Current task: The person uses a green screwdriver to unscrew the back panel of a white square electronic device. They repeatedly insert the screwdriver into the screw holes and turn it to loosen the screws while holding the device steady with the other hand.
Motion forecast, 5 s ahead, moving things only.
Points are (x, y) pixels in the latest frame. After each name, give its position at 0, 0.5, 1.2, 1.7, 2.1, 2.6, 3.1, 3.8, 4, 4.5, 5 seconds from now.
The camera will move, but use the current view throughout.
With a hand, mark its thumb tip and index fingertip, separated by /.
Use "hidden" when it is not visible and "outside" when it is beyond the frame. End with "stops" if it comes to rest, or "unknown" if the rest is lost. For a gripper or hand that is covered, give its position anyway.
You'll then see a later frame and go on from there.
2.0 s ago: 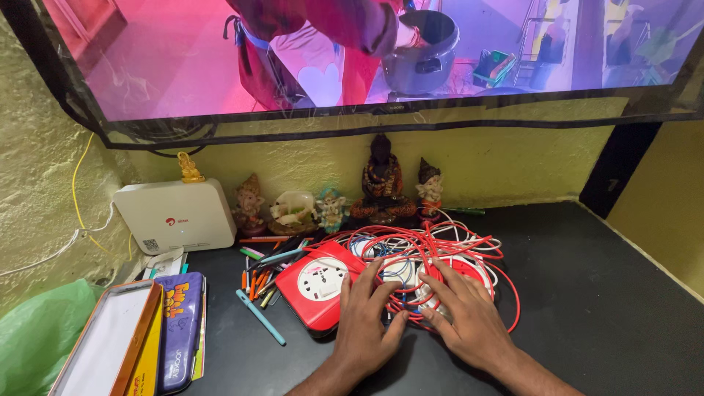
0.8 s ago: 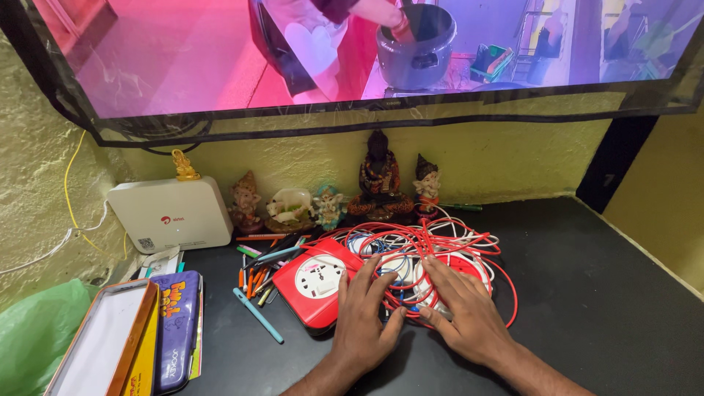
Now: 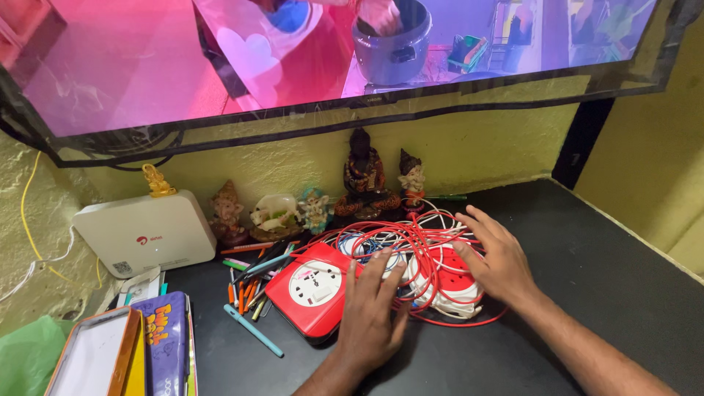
green screwdriver: (449, 198) (449, 198) (454, 207) (458, 212) (460, 240) (464, 301) (457, 312) (465, 294) (459, 300) (469, 308) (505, 302)
left hand: (408, 306)/(401, 263) (416, 312)/(409, 261) (411, 309)/(409, 268) (409, 308)/(405, 267) (412, 307)/(405, 268) (392, 304)/(383, 280) (392, 310)/(384, 296) (390, 303)/(392, 298) (391, 304)/(393, 301) (391, 311)/(404, 295) (371, 297)/(378, 279)
right hand: (459, 247)/(462, 218) (468, 216)/(473, 196) (438, 214)/(444, 194) (463, 219)/(473, 219) (479, 234)/(472, 236) (438, 305)/(442, 268) (450, 311)/(441, 282) (457, 295)/(443, 272) (453, 306)/(441, 279) (447, 296)/(441, 267) (479, 283)/(477, 278)

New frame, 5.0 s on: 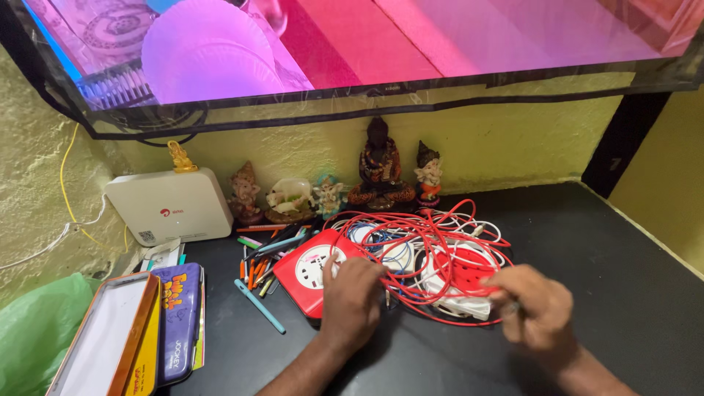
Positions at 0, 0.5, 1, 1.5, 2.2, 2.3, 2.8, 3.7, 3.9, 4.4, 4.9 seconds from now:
green screwdriver: (508, 305) (442, 329) (436, 335) (532, 259) (485, 285) (476, 290) (444, 308) (468, 268) (428, 256) (582, 163) (452, 202)
red and white square extension box: (320, 274) (320, 274) (320, 274) (320, 274) (320, 274) (320, 274) (320, 274) (320, 274) (316, 264) (326, 281) (333, 281)
red cable: (435, 251) (426, 248) (426, 245) (432, 245) (427, 249) (433, 250) (423, 249) (420, 248) (406, 250) (437, 197) (413, 212)
left hand: (375, 286)/(384, 269) (385, 285)/(391, 275) (394, 297)/(407, 284) (372, 272)/(379, 262) (383, 281)/(391, 268) (370, 274)/(379, 260) (394, 305)/(401, 285) (379, 267)/(373, 262) (378, 268)/(368, 258) (351, 223)/(353, 211) (386, 213)/(385, 204)
right hand: (488, 283)/(487, 277) (432, 328)/(422, 297) (429, 330)/(424, 310) (506, 242)/(505, 226) (517, 269)/(506, 255) (537, 249)/(525, 237) (446, 309)/(431, 284) (444, 273)/(441, 240) (430, 272)/(426, 258) (540, 161)/(539, 157) (417, 202)/(425, 195)

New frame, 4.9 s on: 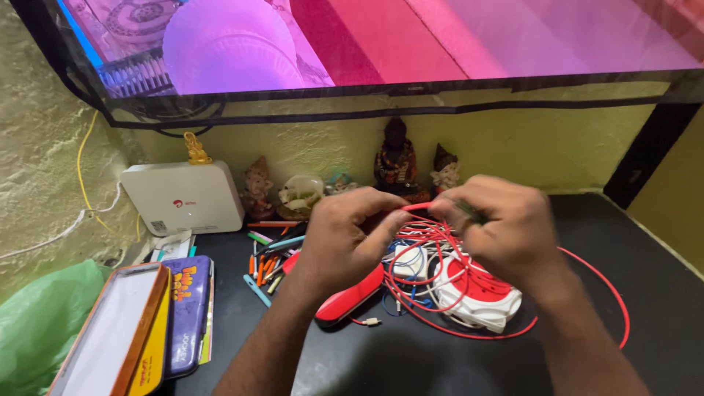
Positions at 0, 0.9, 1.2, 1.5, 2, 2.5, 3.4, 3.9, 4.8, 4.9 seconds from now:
green screwdriver: (470, 211) (560, 194) (487, 220) (578, 173) (466, 237) (459, 240) (467, 256) (456, 259) (435, 252) (425, 269)
red and white square extension box: (341, 285) (337, 287) (334, 274) (332, 272) (331, 272) (351, 281) (429, 262) (425, 273) (399, 248) (392, 266)
red cable: (429, 220) (433, 214) (426, 226) (454, 225) (429, 239) (433, 231) stops
left hand: (399, 219)/(398, 210) (397, 224)/(404, 213) (375, 211)/(374, 210) (351, 262)/(336, 226) (331, 284)/(313, 233) (344, 278)/(362, 237) (408, 261)/(435, 250) (399, 250)/(427, 239) (409, 309)/(365, 193) (396, 326)/(354, 213)
right hand: (432, 209)/(441, 202) (504, 185)/(512, 165) (466, 226)/(455, 214) (529, 187)/(539, 166) (467, 251)/(467, 238) (459, 256)/(453, 236) (488, 344)/(420, 171) (473, 344)/(414, 181) (423, 311)/(393, 180) (416, 325)/(381, 199)

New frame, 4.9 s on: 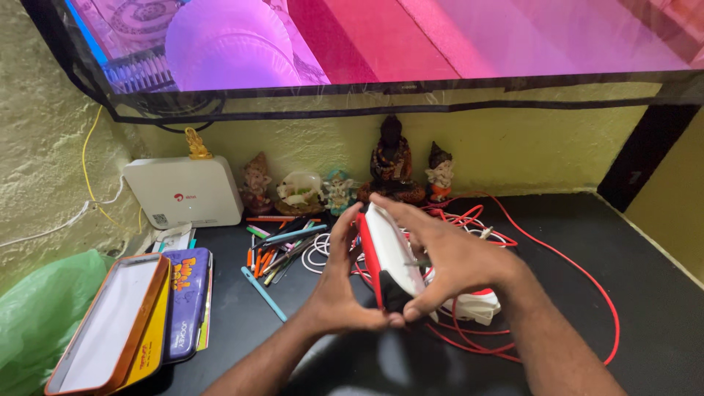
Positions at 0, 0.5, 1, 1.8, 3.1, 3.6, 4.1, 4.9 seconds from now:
green screwdriver: (421, 263) (404, 273) (405, 267) (414, 259) (472, 280) (444, 290) (435, 295) (417, 301)
red and white square extension box: (389, 260) (386, 283) (384, 287) (384, 267) (389, 254) (396, 267) (395, 267) (385, 258)
left hand: (392, 318)/(354, 208) (410, 349)/(363, 248) (408, 352)/(372, 258) (373, 312)/(364, 247) (372, 284)/(372, 260) (375, 294)/(379, 266) (371, 294)/(376, 264) (362, 285)/(366, 258)
right hand: (412, 317)/(380, 195) (383, 306)/(360, 220) (380, 292)/(350, 235) (395, 295)/(385, 205) (452, 279)/(437, 260) (426, 310)/(416, 268) (441, 317)/(413, 284) (433, 314)/(426, 292)

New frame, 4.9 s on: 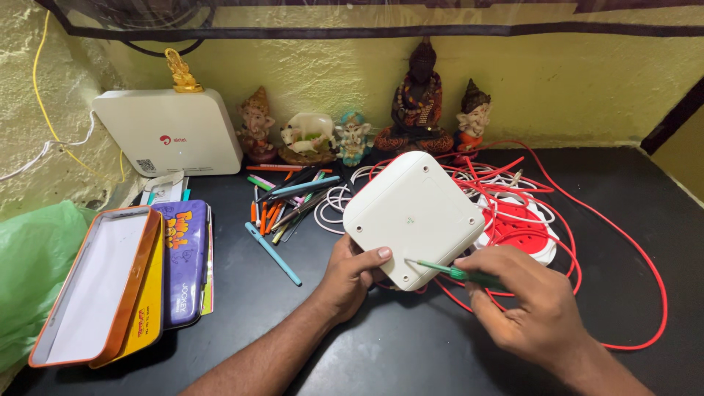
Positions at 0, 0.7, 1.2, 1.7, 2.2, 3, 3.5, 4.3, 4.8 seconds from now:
green screwdriver: (456, 273) (457, 290) (436, 287) (427, 289) (422, 288) (425, 292) (421, 294) (428, 302) (416, 297)
right hand: (475, 287)/(470, 264) (453, 297)/(483, 277) (448, 299)/(454, 281) (445, 300)/(442, 286) (442, 304)/(433, 282) (428, 315)/(425, 298) (441, 318)/(434, 312) (432, 330)/(417, 321) (429, 332)/(419, 325)

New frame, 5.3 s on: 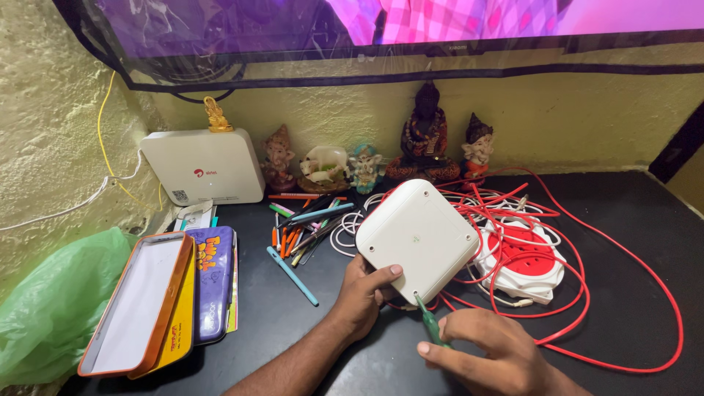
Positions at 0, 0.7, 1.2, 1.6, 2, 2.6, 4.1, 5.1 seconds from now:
green screwdriver: (430, 323) (422, 305) (423, 299) (424, 301) (424, 302) (430, 310) (482, 293) (442, 300)
red and white square extension box: (417, 241) (412, 237) (411, 238) (414, 240) (414, 239) (420, 242) (398, 225) (408, 231)
left hand: (397, 268)/(392, 242) (393, 264)/(391, 242) (393, 264)/(390, 241) (395, 267)/(390, 239) (395, 266)/(391, 240) (399, 269)/(393, 242) (382, 256)/(386, 236) (389, 263)/(388, 238)
right hand: (437, 357)/(425, 345) (445, 357)/(427, 339) (457, 332)/(440, 314) (463, 331)/(438, 317) (461, 351)/(432, 329) (438, 343)/(434, 322) (489, 307)/(503, 276) (462, 319)/(465, 301)

